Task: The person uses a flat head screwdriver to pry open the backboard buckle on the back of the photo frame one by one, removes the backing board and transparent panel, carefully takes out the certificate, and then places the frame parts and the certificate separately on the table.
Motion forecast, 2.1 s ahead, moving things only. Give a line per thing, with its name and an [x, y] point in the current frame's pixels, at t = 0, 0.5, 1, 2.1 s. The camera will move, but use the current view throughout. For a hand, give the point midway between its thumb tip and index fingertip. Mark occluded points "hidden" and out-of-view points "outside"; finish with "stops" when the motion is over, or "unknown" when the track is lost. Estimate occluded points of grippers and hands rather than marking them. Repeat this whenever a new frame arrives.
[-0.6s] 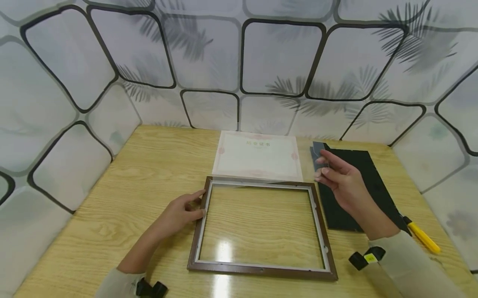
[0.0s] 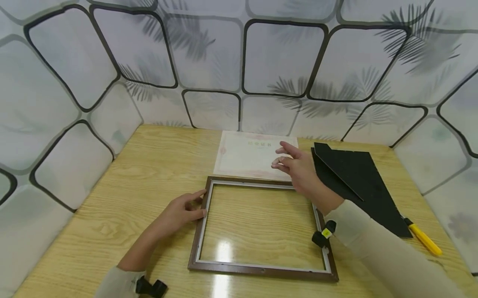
transparent panel: [230, 156] [198, 155] [180, 155] [166, 158]
right hand: [280, 149] [245, 151] [224, 153] [203, 158]

